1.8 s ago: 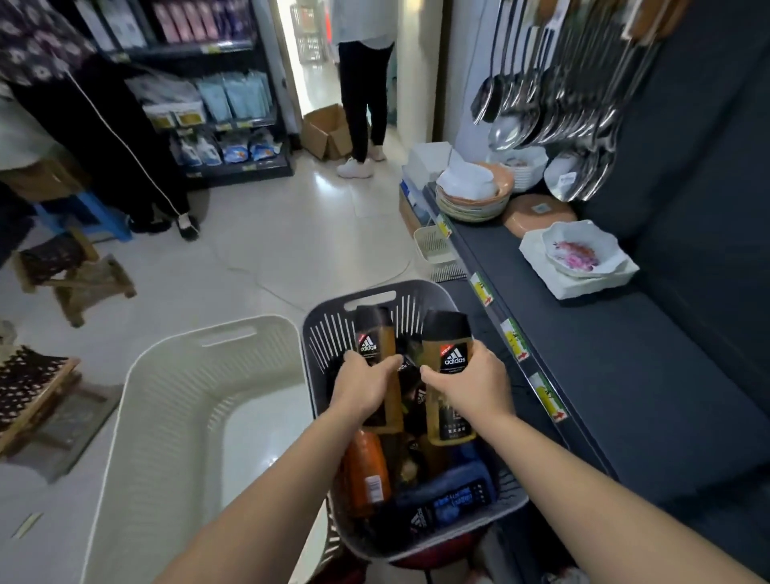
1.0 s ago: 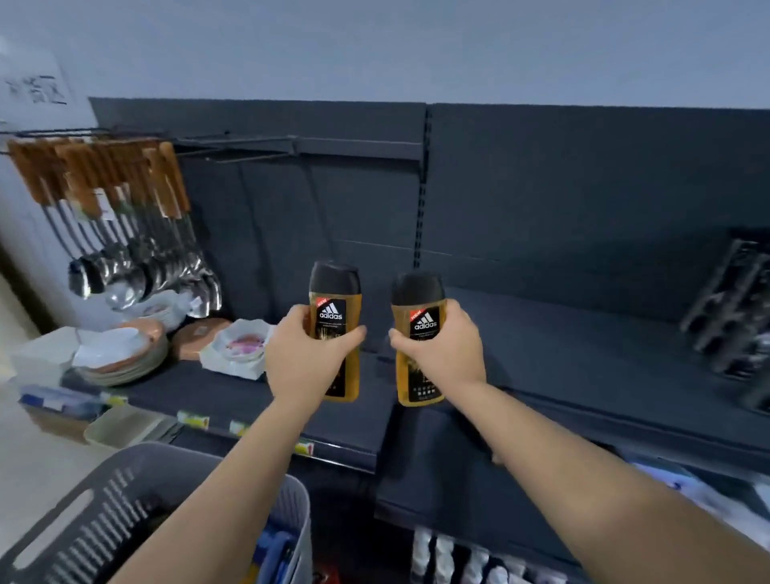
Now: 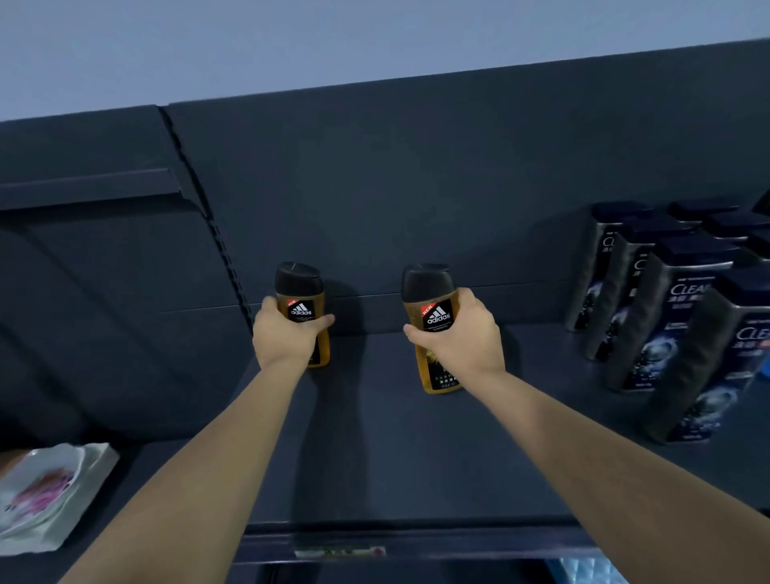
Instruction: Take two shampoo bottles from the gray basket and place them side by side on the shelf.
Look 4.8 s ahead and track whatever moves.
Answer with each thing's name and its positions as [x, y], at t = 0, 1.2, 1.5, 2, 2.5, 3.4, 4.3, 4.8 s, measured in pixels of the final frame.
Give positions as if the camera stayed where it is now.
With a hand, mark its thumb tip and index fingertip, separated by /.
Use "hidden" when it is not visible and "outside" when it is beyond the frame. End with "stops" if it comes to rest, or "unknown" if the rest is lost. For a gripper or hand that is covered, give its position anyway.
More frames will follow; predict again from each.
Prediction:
amber Adidas bottle: [302, 315] [285, 274] stops
amber Adidas bottle: [434, 329] [297, 330] [279, 328] [277, 314] stops
left hand: [333, 314]/[294, 309] [313, 362]/[298, 336] [294, 358]/[280, 336] [233, 405]/[191, 367] outside outside outside outside
right hand: [405, 326]/[441, 305] [272, 334]/[311, 308] [261, 334]/[297, 305] [285, 377]/[313, 338] outside outside outside outside

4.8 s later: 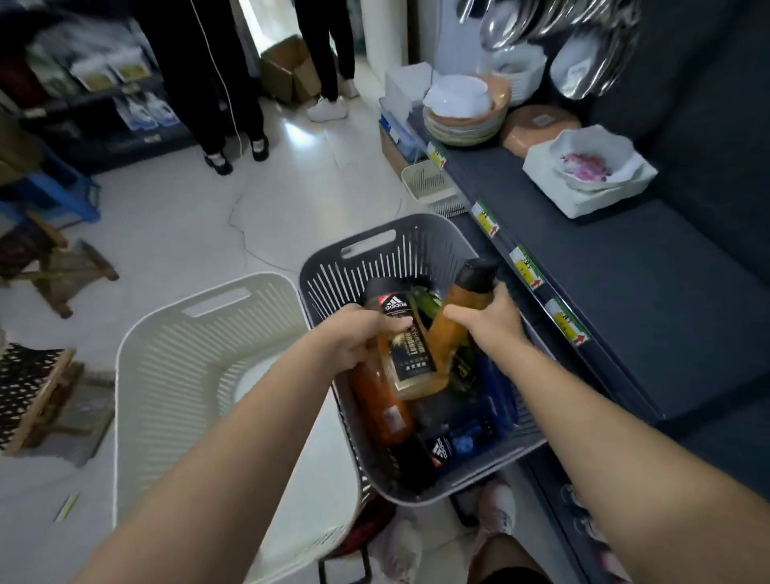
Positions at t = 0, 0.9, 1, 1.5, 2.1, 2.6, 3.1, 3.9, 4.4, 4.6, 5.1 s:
amber Adidas bottle: [403, 340] outside outside outside outside outside outside outside hidden hidden hidden
amber Adidas bottle: [458, 313] outside hidden hidden hidden outside outside outside hidden hidden hidden
left hand: [415, 331]/[396, 321] outside outside outside outside outside outside [674, 308]/[667, 203] [390, 324]/[378, 287] [404, 372]/[378, 332] [406, 378]/[364, 322]
right hand: [438, 310]/[468, 287] outside outside unknown

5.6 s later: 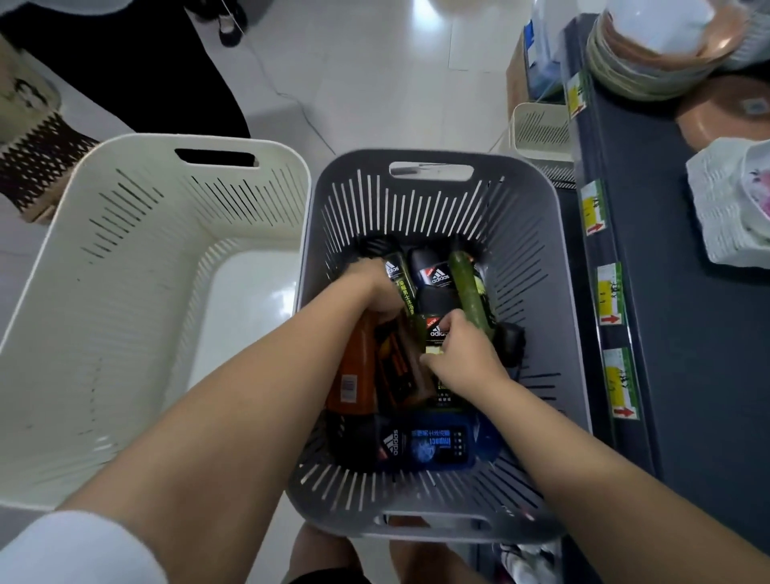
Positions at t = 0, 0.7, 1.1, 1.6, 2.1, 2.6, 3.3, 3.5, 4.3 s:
amber Adidas bottle: hidden [361, 381] [361, 381] [354, 375] [361, 360] [479, 325] [503, 364] [501, 367] hidden
green Adidas bottle: [438, 343] [438, 343] [438, 343] [438, 343] [438, 343] [438, 343] [436, 335] [415, 305] hidden
orange Adidas bottle: [353, 359] [351, 309] [358, 296] [358, 302] [380, 271] [363, 272] [359, 306] stops
dark brown Adidas bottle: [401, 361] [395, 338] [392, 334] [395, 376] stops
left hand: [384, 316]/[376, 278] [370, 259]/[361, 217] [373, 236]/[367, 222] [383, 261]/[370, 252] [388, 213]/[371, 212] [381, 311]/[360, 284] [451, 323]/[395, 310] [446, 299]/[383, 270] unknown
right hand: [420, 353]/[439, 330] [410, 374]/[422, 367] [387, 380]/[386, 379] [335, 393]/[378, 365] [331, 377]/[374, 324] [443, 309]/[495, 290] [463, 342]/[523, 325] [460, 347]/[517, 325] unknown

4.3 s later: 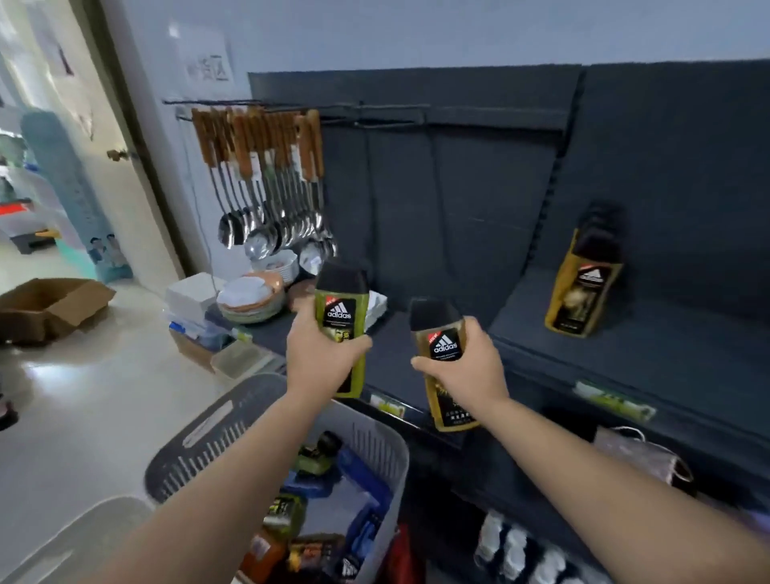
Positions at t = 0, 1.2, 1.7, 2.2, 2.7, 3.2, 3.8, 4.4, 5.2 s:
amber Adidas bottle: [445, 365] [602, 304] [579, 303] stops
green Adidas bottle: [340, 329] [510, 282] [497, 296] [510, 316] [671, 326] [680, 294] [661, 269] [655, 265] [657, 271]
left hand: [371, 341]/[344, 313] [542, 295]/[507, 263] [532, 309]/[496, 279] [551, 330]/[512, 295] [759, 346]/[703, 293] [731, 302]/[699, 273] [695, 275]/[673, 249] [701, 274]/[665, 241] [697, 383]/[641, 334]
right hand: [412, 361]/[443, 337] [573, 296]/[613, 279] [554, 296]/[595, 285] [561, 296]/[601, 296] [747, 296]/[722, 336] [743, 262]/[725, 295] [688, 254]/[696, 259] [722, 282]/[716, 272] [688, 341]/[689, 315]

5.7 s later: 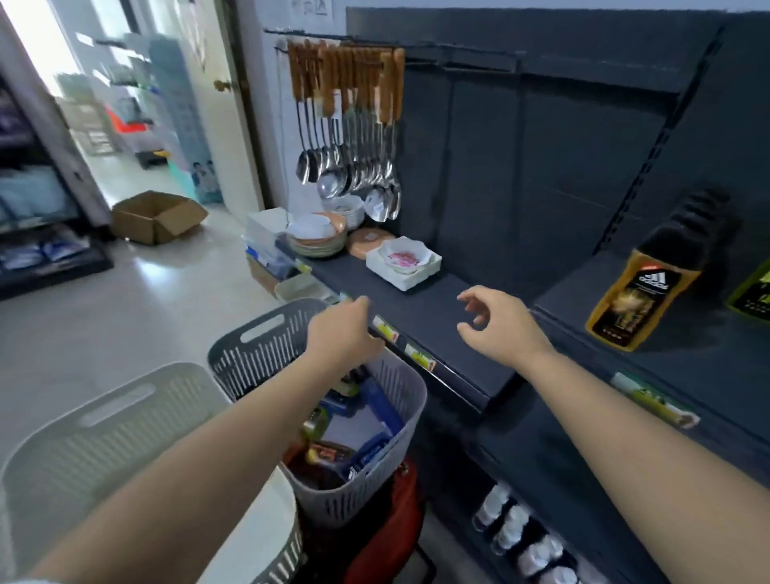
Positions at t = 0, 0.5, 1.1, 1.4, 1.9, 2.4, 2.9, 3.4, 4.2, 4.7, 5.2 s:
green Adidas bottle: hidden [294, 411] [294, 411] [294, 411] [294, 411] [281, 401] [307, 404] [295, 342] outside outside outside
green Adidas bottle: hidden [322, 359] [319, 363] [316, 367] [316, 390] [332, 380] [345, 373] [362, 335] outside outside outside
left hand: [381, 337]/[368, 308] [277, 382]/[261, 373] [301, 417]/[276, 401] [289, 429]/[267, 399] [286, 427]/[276, 406] [296, 400]/[272, 402] [314, 377]/[295, 398] [320, 345]/[289, 331] outside outside outside
right hand: [460, 324]/[457, 300] [326, 357]/[319, 341] [320, 392]/[314, 370] [305, 382]/[324, 360] [303, 403]/[320, 389] [317, 393]/[333, 380] [319, 378]/[339, 373] [341, 337]/[366, 323] outside outside outside

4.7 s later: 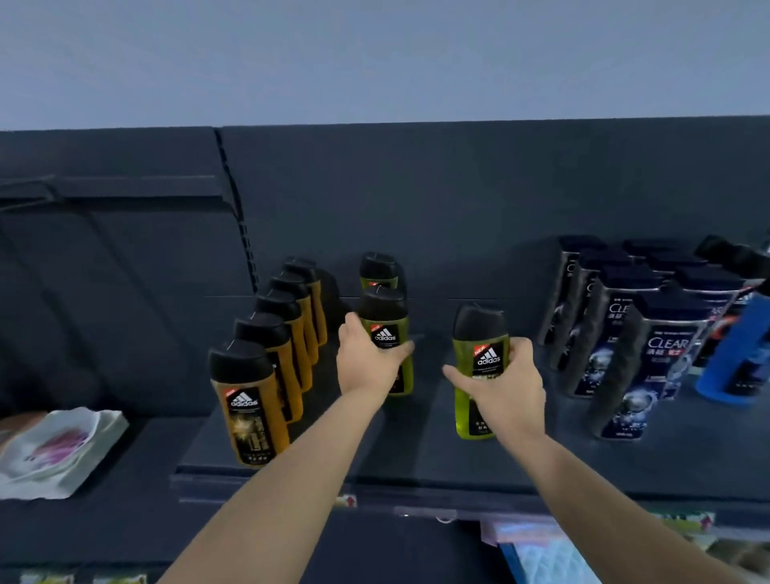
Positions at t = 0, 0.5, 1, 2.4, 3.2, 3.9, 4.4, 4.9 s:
green Adidas bottle: [385, 341] [382, 311] [377, 311] [377, 284] [377, 284] hidden hidden hidden
green Adidas bottle: [481, 371] [467, 336] [459, 339] [376, 329] [309, 409] hidden hidden hidden
left hand: [414, 343]/[374, 324] [404, 317]/[363, 293] [403, 324]/[359, 301] [384, 363]/[345, 304] outside outside outside outside
right hand: [448, 369]/[493, 349] [434, 348]/[476, 326] [427, 349]/[471, 332] [381, 353]/[383, 323] outside/[139, 574] outside outside outside

